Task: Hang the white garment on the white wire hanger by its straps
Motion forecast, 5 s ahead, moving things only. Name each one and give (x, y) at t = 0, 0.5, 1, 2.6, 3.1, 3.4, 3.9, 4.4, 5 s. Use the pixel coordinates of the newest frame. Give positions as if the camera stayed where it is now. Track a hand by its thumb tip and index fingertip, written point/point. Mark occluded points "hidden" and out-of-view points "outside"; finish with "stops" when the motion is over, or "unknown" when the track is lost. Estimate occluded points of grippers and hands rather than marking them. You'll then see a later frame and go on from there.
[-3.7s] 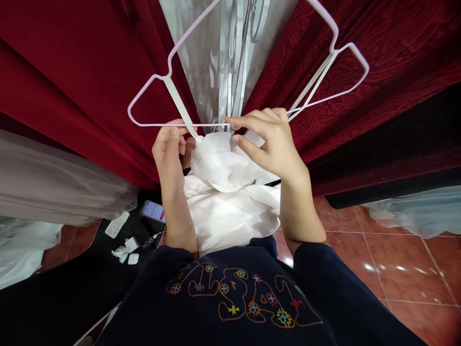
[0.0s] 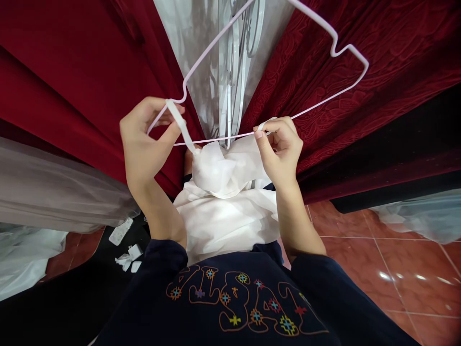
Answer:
pale wire hanger: (259, 73) (266, 73) (246, 70) (247, 72) (251, 72) (248, 74) (249, 74) (251, 76) (254, 86)
white strappy garment: (228, 196) (232, 196) (238, 195) (230, 198) (224, 196) (229, 194) (231, 196) (227, 198) (220, 199)
left hand: (196, 125)/(181, 111) (138, 122)/(167, 128) (109, 126)/(156, 136) (136, 133)/(169, 133) unknown
right hand: (259, 132)/(256, 136) (265, 134)/(252, 127) (408, 104)/(407, 98) (242, 147)/(239, 132) (246, 144)/(242, 135) (248, 143)/(242, 134) (249, 144)/(242, 134) (249, 143)/(242, 134) (245, 144)/(241, 134)

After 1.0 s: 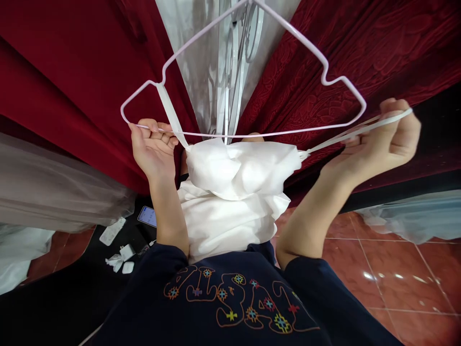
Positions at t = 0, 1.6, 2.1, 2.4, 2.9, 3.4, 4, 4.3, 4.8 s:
pale wire hanger: (243, 75) (244, 77) (248, 77) (246, 78) (246, 79) (248, 81) (251, 90) (250, 84) (244, 76)
white strappy garment: (233, 194) (226, 197) (220, 195) (224, 193) (227, 195) (222, 197) (216, 198) (216, 193) (225, 188)
left hand: (106, 123)/(154, 134) (134, 130)/(167, 132) unknown
right hand: (387, 114)/(386, 108) (238, 148)/(236, 134) (242, 145)/(238, 136) stops

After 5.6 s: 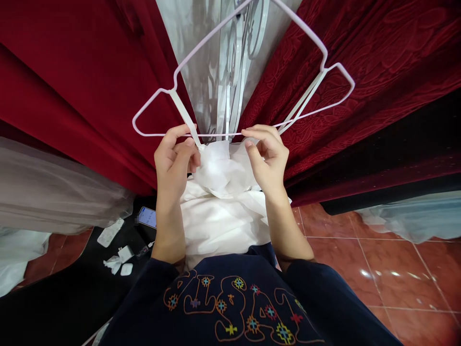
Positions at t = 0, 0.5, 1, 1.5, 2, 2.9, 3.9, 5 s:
pale wire hanger: (246, 73) (252, 74) (220, 77) (232, 75) (244, 77) (254, 81) (254, 76) (247, 77)
white strappy garment: (226, 196) (222, 198) (229, 197) (234, 193) (231, 198) (225, 198) (237, 193) (234, 195)
left hand: (193, 135)/(196, 130) (107, 133)/(119, 122) (179, 128)/(196, 146) (173, 116)/(188, 144) (190, 125)/(200, 139) (183, 114)/(174, 104) (104, 116)/(136, 140) (100, 104)/(142, 143)
right hand: (248, 142)/(241, 135) (247, 141)/(240, 134) (289, 126)/(294, 107) (389, 91)/(393, 64) (249, 131)/(246, 139) (247, 136)/(245, 142) (379, 94)/(385, 80) (291, 118)/(319, 97)

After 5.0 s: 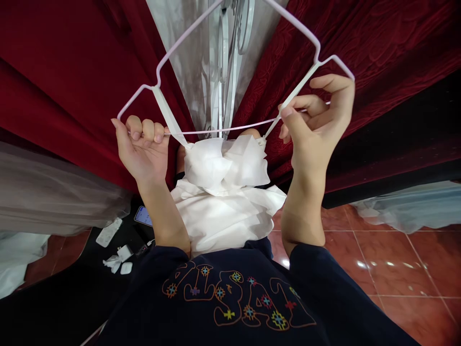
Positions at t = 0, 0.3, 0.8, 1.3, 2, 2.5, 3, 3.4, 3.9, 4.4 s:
pale wire hanger: (236, 73) (241, 73) (240, 74) (232, 75) (217, 74) (213, 73) (225, 69) (237, 68) (236, 73) (240, 76)
white strappy garment: (226, 190) (225, 191) (221, 192) (216, 192) (221, 193) (223, 193) (227, 191) (223, 191) (217, 191) (217, 191)
left hand: (88, 103)/(134, 142) (96, 107)/(136, 143) (112, 116)/(157, 132) (126, 94)/(176, 100) (156, 114)/(179, 132) (156, 112)/(175, 134) (165, 115)/(178, 134) (174, 130)/(172, 115) (122, 121)/(114, 94) (110, 142)/(103, 105)
right hand: (279, 113)/(307, 92) (319, 110)/(340, 90) (240, 127)/(235, 126) (235, 126)/(233, 129) (244, 130)/(236, 125) (274, 103)/(268, 98) (359, 107)/(342, 109) (249, 126)/(246, 135) (244, 122)/(244, 132) (249, 124)/(250, 134)

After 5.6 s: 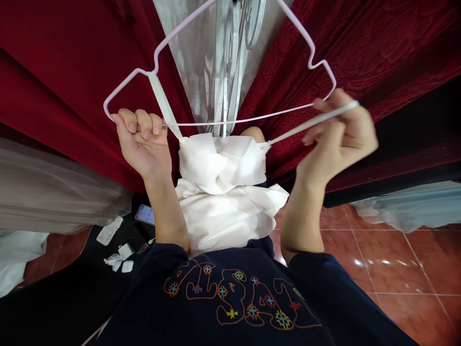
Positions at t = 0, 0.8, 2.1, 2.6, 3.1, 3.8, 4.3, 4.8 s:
pale wire hanger: (227, 65) (245, 62) (254, 68) (246, 71) (232, 71) (227, 69) (237, 66) (263, 68)
left hand: (112, 110)/(131, 135) (122, 105)/(133, 130) (190, 131)/(200, 136) (132, 127)/(149, 120) (146, 109)/(172, 135) (145, 107)/(170, 133) (158, 109)/(178, 139) (137, 114)/(139, 112)
right hand: (329, 118)/(334, 93) (374, 89)/(378, 68) (238, 127)/(232, 129) (237, 131)/(231, 130) (291, 108)/(305, 101) (366, 69)/(370, 49) (258, 122)/(256, 111) (277, 122)/(278, 106)

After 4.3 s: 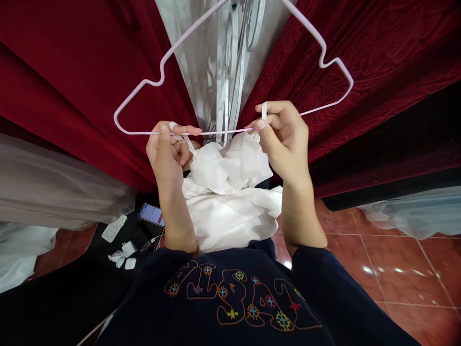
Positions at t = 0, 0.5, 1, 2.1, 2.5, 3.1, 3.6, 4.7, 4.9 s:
pale wire hanger: (238, 69) (265, 69) (257, 67) (233, 68) (244, 68) (249, 67) (245, 70) (228, 68) (228, 69)
left hand: (161, 111)/(181, 140) (141, 116)/(144, 114) (174, 93)/(173, 95) (113, 118)/(136, 128) (119, 119)/(139, 130) (122, 115)/(144, 131) (170, 118)/(186, 130) (152, 111)/(176, 134) (155, 111)/(175, 133)
right hand: (259, 123)/(257, 112) (278, 124)/(281, 107) (269, 128)/(271, 113) (334, 78)/(353, 64) (325, 76)/(330, 71) (232, 154)/(227, 137) (232, 143)/(228, 140) (286, 104)/(290, 109) (292, 104)/(296, 110)

